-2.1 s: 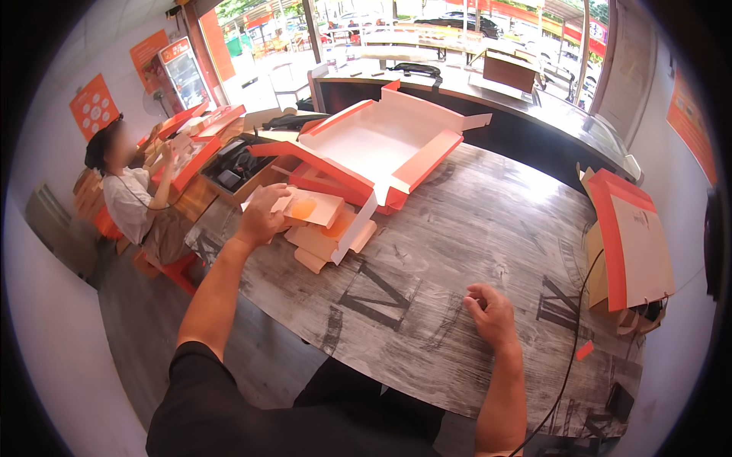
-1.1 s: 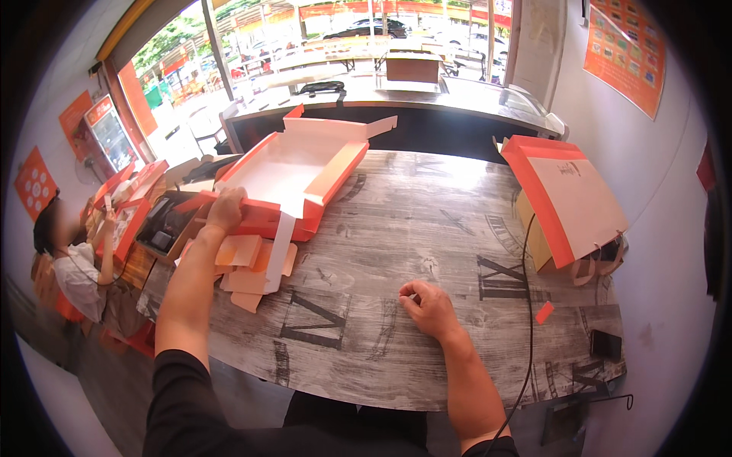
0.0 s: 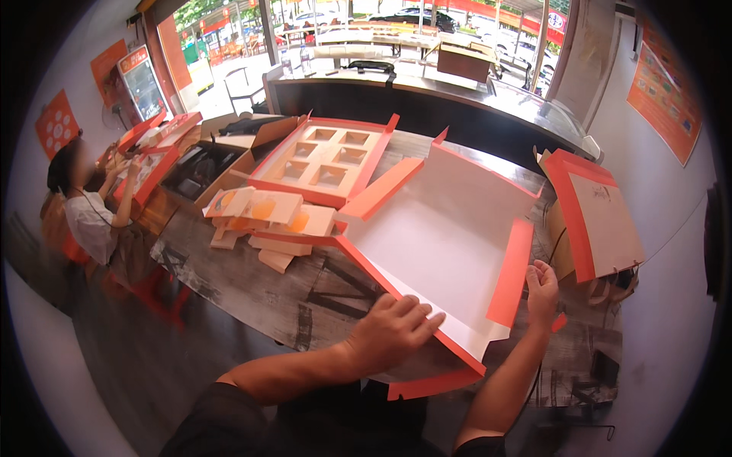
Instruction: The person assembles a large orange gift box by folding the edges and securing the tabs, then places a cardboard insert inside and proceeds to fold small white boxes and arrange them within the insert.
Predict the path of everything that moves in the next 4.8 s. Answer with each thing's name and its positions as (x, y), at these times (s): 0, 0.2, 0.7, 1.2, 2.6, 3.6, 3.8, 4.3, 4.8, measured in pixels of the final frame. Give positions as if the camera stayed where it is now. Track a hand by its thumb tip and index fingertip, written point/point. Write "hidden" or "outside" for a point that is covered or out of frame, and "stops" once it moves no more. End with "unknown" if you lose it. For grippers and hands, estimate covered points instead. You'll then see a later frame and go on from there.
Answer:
large orange gift box with white interior: (432, 251) (436, 262) (435, 279) (434, 277) (412, 272) (415, 263) (415, 263) (416, 274) (423, 277)
left hand: (420, 334)/(440, 317) (433, 367)/(454, 347) (395, 424)/(414, 405) (289, 343)/(298, 327) (270, 318)/(280, 306) (264, 296)/(274, 278) (289, 292)/(300, 265) (333, 277)/(332, 241) (308, 271)/(319, 252)
right hand: (529, 267)/(533, 263) (534, 276)/(536, 269) (534, 364)/(542, 349) (494, 383)/(527, 359) (513, 377)/(515, 362) (519, 355)/(524, 344) (496, 343)/(513, 320) (501, 334)/(517, 308) (543, 347)/(549, 324)

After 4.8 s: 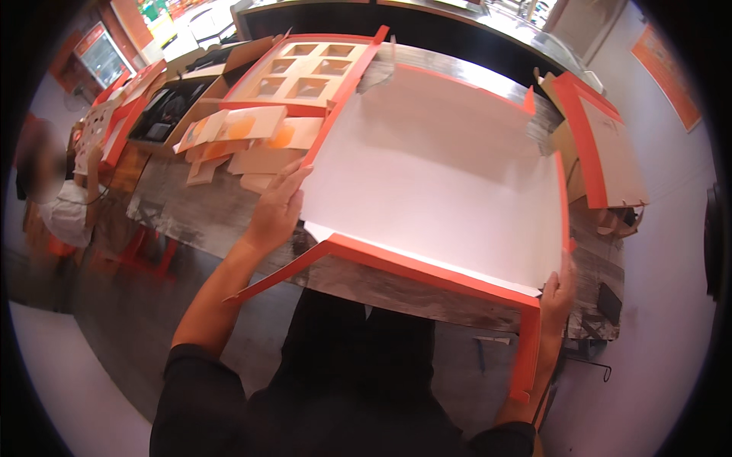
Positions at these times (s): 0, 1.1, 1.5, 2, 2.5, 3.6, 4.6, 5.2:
large orange gift box with white interior: (432, 189) (440, 186) (429, 175) (430, 173) (420, 163) (421, 166) (425, 174) (428, 176)
left hand: (299, 191)/(310, 168) (310, 254)/(312, 204) (310, 208)/(307, 185) (292, 195)/(261, 171) (313, 203)/(282, 180) (326, 203)/(287, 181) (303, 204)/(286, 186) (334, 226)/(324, 190)
right hand: (555, 273)/(562, 249) (517, 298)/(536, 266) (541, 283)/(545, 271) (545, 272)/(573, 269) (543, 278)/(555, 274) (545, 266)/(557, 243) (517, 283)/(526, 263) (518, 281)/(520, 272)

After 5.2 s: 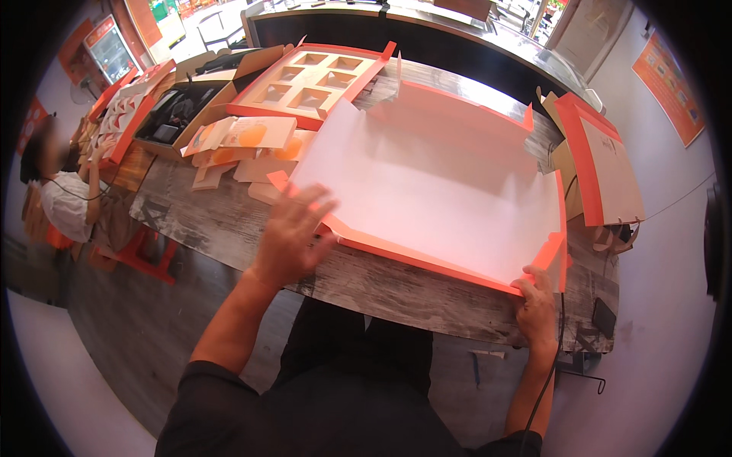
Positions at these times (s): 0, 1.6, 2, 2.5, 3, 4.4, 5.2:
left hand: (340, 238)/(331, 202) (358, 251)/(338, 230) (354, 244)/(351, 229) (355, 240)/(364, 226) (357, 237)/(363, 218) (389, 250)/(392, 230) (370, 240)/(386, 207)
right hand: (515, 295)/(517, 286) (497, 294)/(518, 287) (500, 292)/(516, 286) (504, 287)/(518, 265) (506, 281)/(511, 262) (494, 283)/(499, 270) (495, 286)/(500, 271)

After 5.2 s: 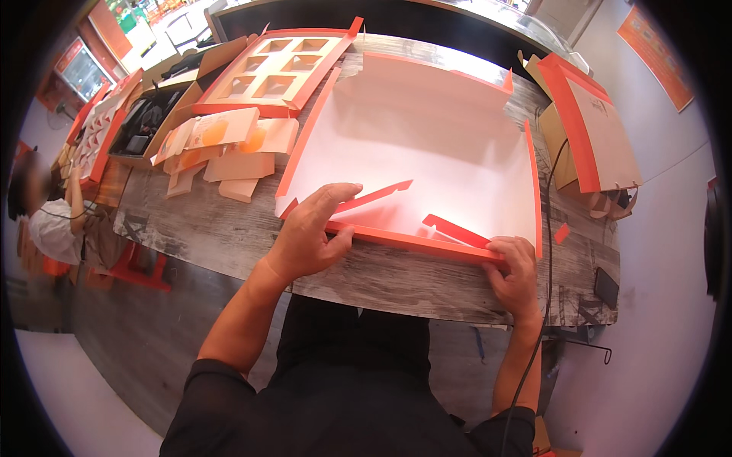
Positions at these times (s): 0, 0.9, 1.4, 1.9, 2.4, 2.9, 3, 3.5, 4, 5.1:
left hand: (346, 226)/(358, 189) (312, 232)/(318, 197) (314, 209)/(321, 193) (315, 220)/(320, 194) (299, 215)/(297, 196) (298, 216)/(299, 201) (298, 216)/(300, 200) (306, 220)/(316, 194) (315, 220)/(324, 188) (314, 253)/(325, 252)
right hand: (488, 262)/(491, 247) (494, 265)/(507, 231) (502, 253)/(507, 230) (501, 262)/(528, 234) (518, 262)/(529, 244) (517, 265)/(525, 247) (516, 268)/(525, 244) (512, 266)/(521, 234) (509, 261)/(512, 235) (543, 214)/(538, 205)

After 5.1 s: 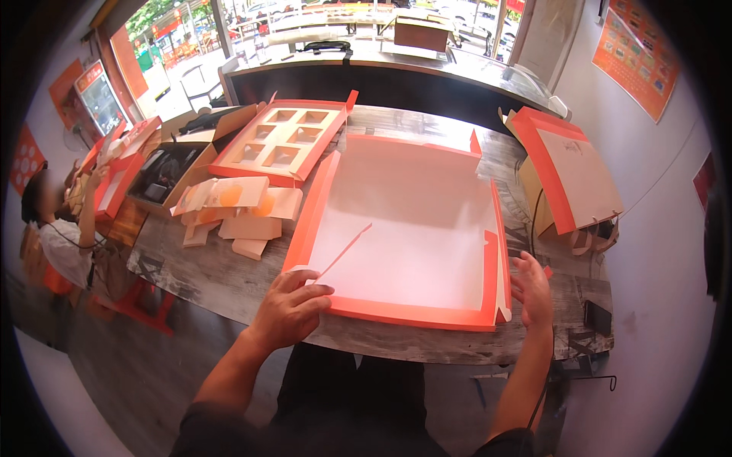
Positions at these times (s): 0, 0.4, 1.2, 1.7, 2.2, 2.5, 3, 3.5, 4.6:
large orange gift box with white interior: (400, 238) (387, 235) (403, 251) (412, 242) (414, 252) (413, 246) (404, 246) (402, 248) (398, 235)
left hand: (315, 306)/(324, 305) (301, 299)/(302, 299) (303, 141)/(316, 139) (336, 210)/(342, 190) (337, 327)/(339, 291) (336, 333)/(334, 293) (338, 335)/(341, 290) (338, 352)/(353, 300) (342, 348)/(354, 304)
right hand: (521, 260)/(519, 252) (489, 271)/(500, 247) (402, 369)/(396, 356) (366, 367)/(359, 348) (470, 359)/(470, 345) (521, 320)/(524, 304) (515, 307)/(515, 284) (490, 309)/(483, 297) (481, 287)/(476, 276)

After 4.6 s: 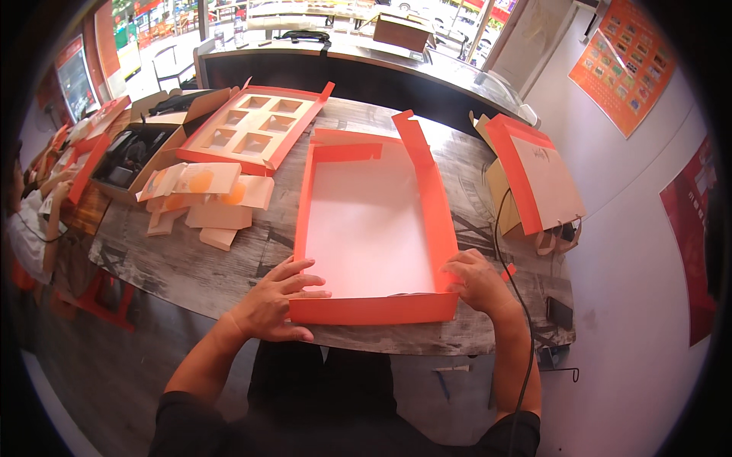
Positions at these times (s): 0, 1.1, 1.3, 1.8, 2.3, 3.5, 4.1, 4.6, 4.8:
large orange gift box with white interior: (372, 228) (375, 239) (374, 239) (375, 242) (375, 242) (371, 246) stops
left hand: (317, 342)/(327, 296) (286, 307)/(315, 293) (289, 283)/(309, 294) (302, 270)/(295, 293) (325, 286)/(318, 281) (328, 284)/(338, 277) (328, 290)/(339, 278) (328, 293)/(343, 266) (307, 306)/(318, 264)
right hand: (450, 282)/(446, 271) (432, 313)/(438, 281) (425, 310)/(435, 285) (424, 303)/(436, 289) (421, 301)/(428, 294) (422, 302)/(427, 299) (420, 297)/(418, 266) (408, 302)/(396, 275) (425, 299)/(419, 281)

